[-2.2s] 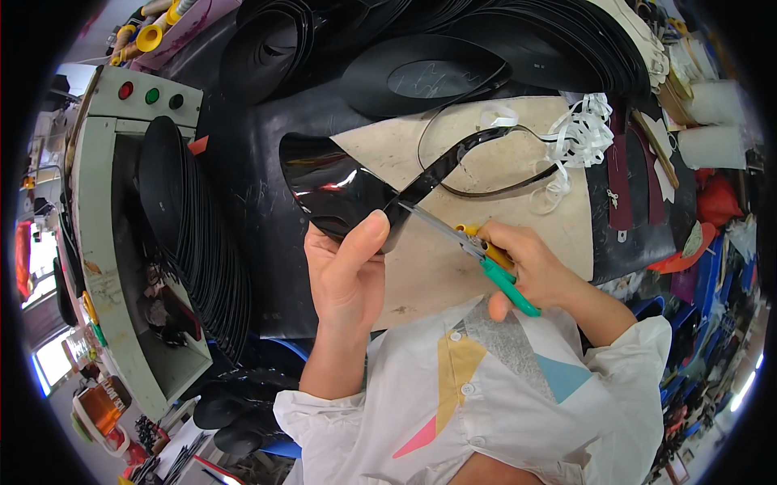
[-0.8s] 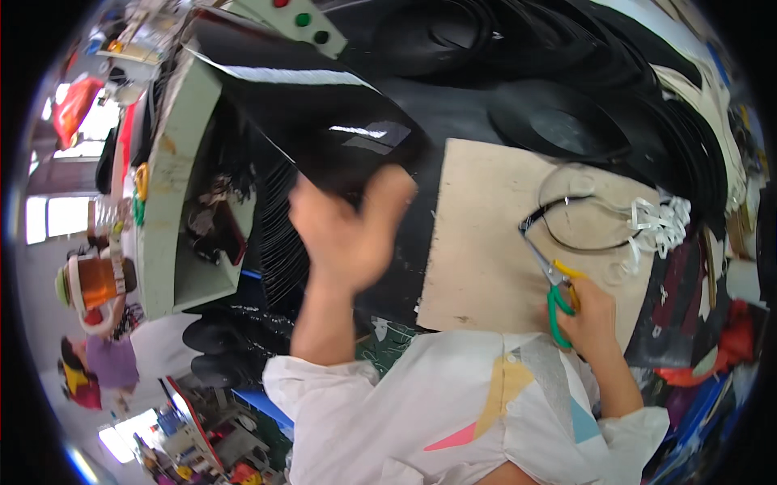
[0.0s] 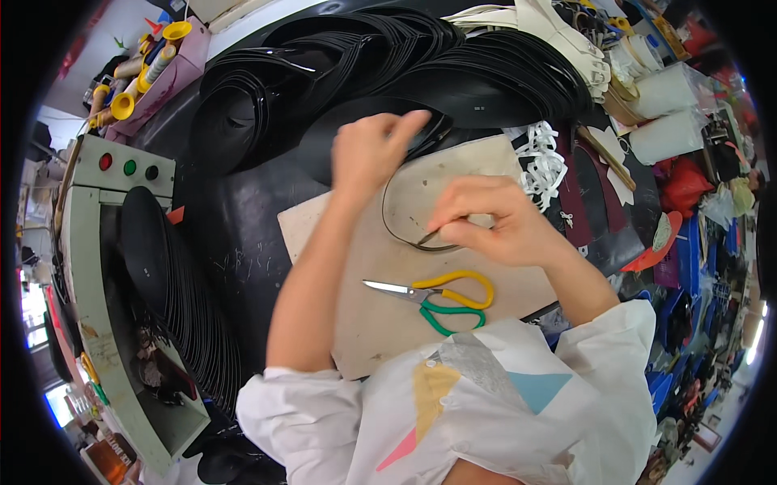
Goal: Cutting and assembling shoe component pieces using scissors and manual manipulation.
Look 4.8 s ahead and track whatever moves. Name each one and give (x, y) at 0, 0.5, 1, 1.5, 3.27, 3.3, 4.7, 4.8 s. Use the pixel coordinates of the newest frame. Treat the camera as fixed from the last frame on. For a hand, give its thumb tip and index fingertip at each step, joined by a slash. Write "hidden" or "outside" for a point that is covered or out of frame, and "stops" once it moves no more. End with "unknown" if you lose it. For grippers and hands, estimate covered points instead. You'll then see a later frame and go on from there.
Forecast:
long black trim strip: (407, 240) (440, 238) (400, 269) (395, 281) (439, 174) (441, 172) (407, 201) (406, 202)
glossy black shoe upper: (346, 139) (355, 202) (345, 244) (328, 249) (311, 249) (313, 248) (300, 258) (299, 256)
tangle of white backing tape: (541, 164) (614, 163) stops
left hand: (417, 122)/(398, 134) (389, 223)/(396, 225) (396, 286)/(401, 269) (349, 281)/(342, 320) (347, 271)/(335, 250) (347, 273)/(335, 254) (332, 284)/(323, 261) (332, 285)/(322, 257)
right hand: (441, 243)/(436, 234) (449, 235)/(439, 214) (405, 265)/(407, 260) (419, 294)/(431, 274) (444, 258)/(420, 227) (431, 261)/(408, 230) (437, 345)/(447, 298) (434, 347)/(445, 298)

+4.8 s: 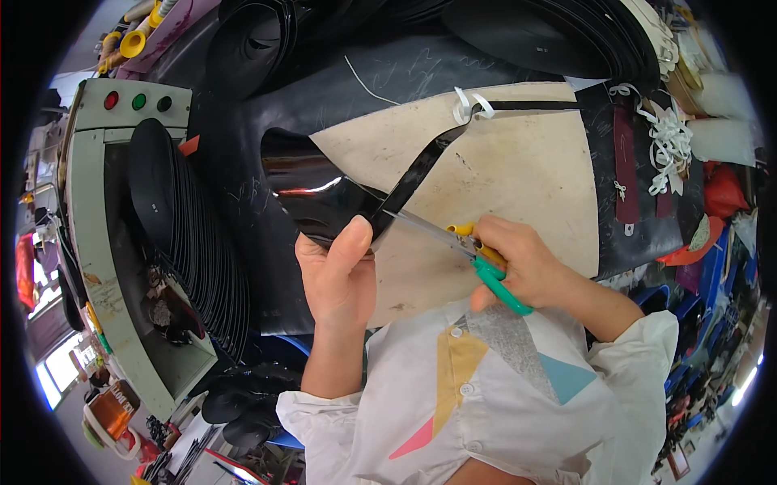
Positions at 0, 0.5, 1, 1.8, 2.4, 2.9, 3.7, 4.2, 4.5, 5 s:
scissors with yellow and green handles: (469, 246) (478, 246) (457, 237) stops
long black trim strip: (447, 137) (458, 133) (458, 133) (458, 133) (458, 133) (458, 133) (458, 133) (458, 133) (458, 133) (474, 126)
glossy black shoe upper: (316, 188) (314, 200) (154, 183) (153, 176) (153, 176) (153, 176) (153, 176) (153, 176) (153, 176) hidden
glossy black shoe upper: hidden hidden hidden hidden hidden (295, 69) (279, 106) (281, 118) stops
nested stack of black shoe uppers: (310, 24) (310, 24) (310, 24) outside (293, 10) (419, 37) (412, 36) (412, 26) (412, 39) (412, 39)
fanned stack of black shoe uppers: (197, 255) (197, 255) (197, 255) (197, 255) (197, 255) (197, 255) (197, 255) (197, 255) (187, 244) (211, 268)
left hand: (354, 226)/(345, 191) (361, 230)/(348, 215) (180, 220)/(176, 221) (385, 22)/outside (276, 78)/(232, 65) (404, 42)/(389, 52) (333, 86)/(344, 93) (273, 138)/(260, 124) (254, 319)/(183, 306) (258, 330)/(204, 321)
right hand: (466, 310)/(485, 253) (462, 296)/(494, 252) (499, 232)/(504, 206) outside outside outside (374, 114)/(373, 102) (325, 90)/(305, 74) (193, 208)/(164, 191) (196, 250)/(201, 233)

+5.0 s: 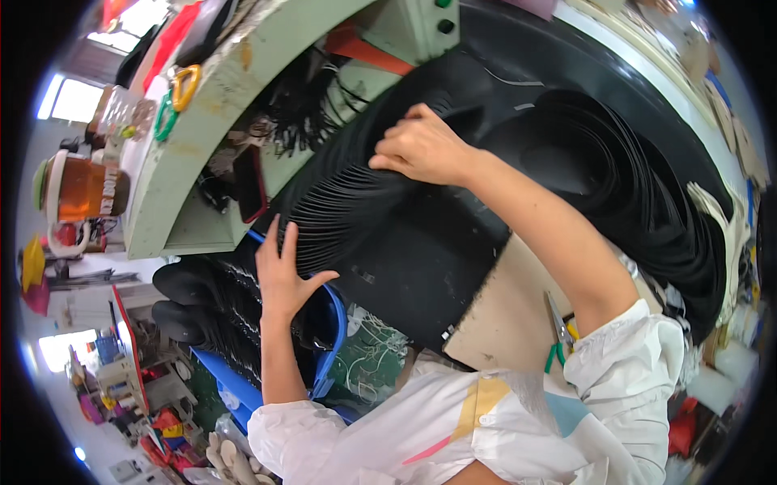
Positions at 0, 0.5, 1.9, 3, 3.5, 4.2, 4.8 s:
long black trim strip: (602, 270) (615, 275) (589, 236) (615, 320) (636, 300) (631, 310) (616, 265)
glossy black shoe upper: (549, 164) (549, 164) (555, 210) (582, 269) (577, 260) (572, 279) (536, 257)
fanned stack of black shoe uppers: (352, 188) (390, 160) stops
left hand: (327, 274)/(291, 222) (442, 238)/(448, 224) (557, 227)/(569, 234) (591, 320)/(596, 314) (573, 286)/(549, 312) (558, 315)/(559, 292) (538, 293)/(538, 277)
right hand: (378, 165)/(391, 157) (581, 316)/(583, 306) (593, 247)/(613, 238) (604, 314)/(607, 314) (600, 332)/(619, 326) (580, 327)/(584, 325) (649, 311)/(658, 303)

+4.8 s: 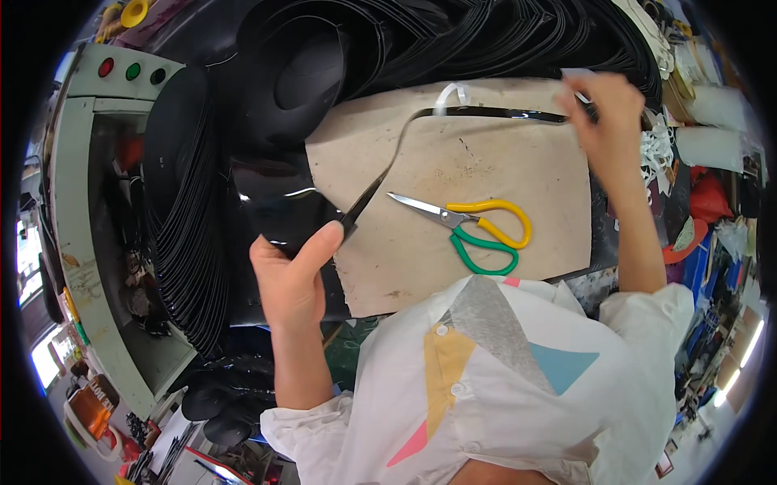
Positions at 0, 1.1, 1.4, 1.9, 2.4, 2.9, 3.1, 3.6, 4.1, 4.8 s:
scissors with yellow and green handles: (456, 219) (451, 234) (471, 232) (442, 231) stops
long black trim strip: (419, 115) (416, 123) (390, 130) (390, 130) (521, 139) (537, 135) (494, 148) (470, 163) (476, 180) (532, 144)
glossy black shoe upper: (285, 206) (295, 207) (279, 210) (156, 142) stops
glossy black shoe upper: (295, 79) (295, 79) (295, 79) (295, 79) (292, 83) (337, 142) (346, 150) (351, 156) (335, 159) (338, 183)
left hand: (334, 229)/(319, 215) (329, 235)/(322, 199) (314, 242)/(290, 205) (186, 180)/(172, 189) (340, 30)/(342, 56) (366, 163)/(387, 181) (386, 195)/(402, 187) (390, 209)/(412, 195) (360, 185)/(362, 231) (320, 220)/(338, 226)
right hand: (547, 124)/(552, 107) (450, 305)/(468, 228) (452, 286)/(481, 235) (416, 193)/(401, 187) (451, 192)/(446, 187) (408, 126)/(390, 124) (429, 164)/(415, 144) (423, 188)/(432, 177) (442, 198)/(460, 188) (403, 212)/(408, 206)

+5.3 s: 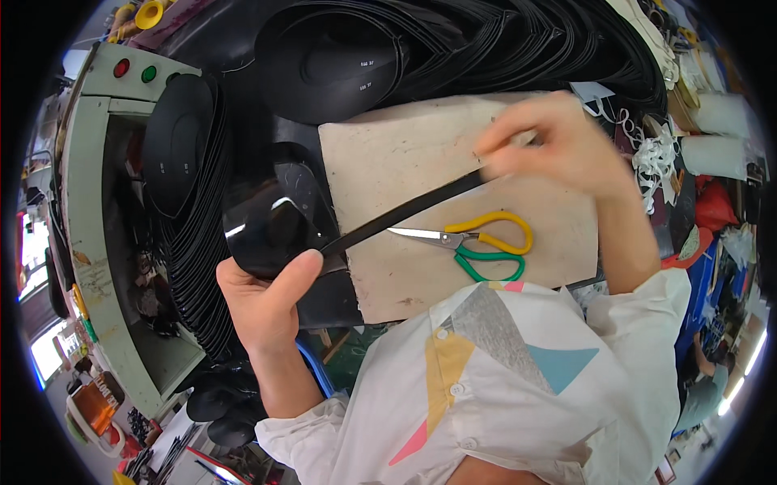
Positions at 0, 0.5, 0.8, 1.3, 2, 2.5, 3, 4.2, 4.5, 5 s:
scissors with yellow and green handles: (454, 239) (468, 237) (466, 255) (455, 242) (456, 247) (457, 249) (443, 242) (436, 250) (438, 243) (443, 225)
long black trim strip: (449, 190) (465, 131) (470, 137) (466, 130) (468, 147) (468, 147) (498, 107) (448, 99) stops
glossy black shoe upper: (277, 218) (303, 201) (309, 209) (309, 211) (168, 138) (182, 126) stops
left hand: (322, 256)/(306, 225) (319, 236)/(313, 196) (326, 247)/(318, 202) (340, 245)/(329, 210) (190, 184)/(186, 184) (350, 208)/(346, 200) (353, 200)/(343, 189) (305, 189)/(273, 181) (515, 274)/(511, 242) (468, 314)/(465, 304)
right hand: (494, 164)/(488, 149) (495, 255)/(501, 230) (470, 313)/(481, 255) (446, 297)/(483, 244) (478, 270)/(483, 231) (483, 264)/(489, 233) (494, 252)/(500, 234) (672, 83)/(675, 87) (692, 77)/(697, 80) (495, 184)/(491, 167)

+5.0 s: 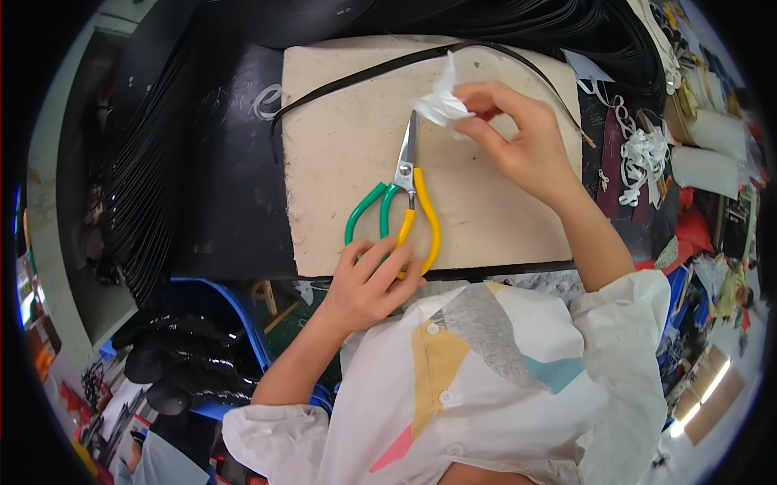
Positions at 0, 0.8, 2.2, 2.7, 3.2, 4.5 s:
scissors with yellow and green handles: (403, 182) (394, 205) (338, 205) (362, 204) (370, 210) (393, 222)
crumpled white tissue: (442, 103) (380, 80) (442, 63) stops
small orange thread snips: (684, 187) (684, 187) (684, 187) (625, 168) (523, 151) (401, 137)
left hand: (420, 281)/(418, 268) (411, 296)/(400, 280) (391, 312)/(378, 277) (413, 283)/(416, 271) (401, 294)/(402, 279) (393, 296)/(393, 284)
right hand: (466, 124)/(463, 104) (401, 115)/(403, 108) (601, 116)/(605, 102) (667, 183)/(666, 181) (538, 164)/(543, 139) (433, 159)/(433, 154)

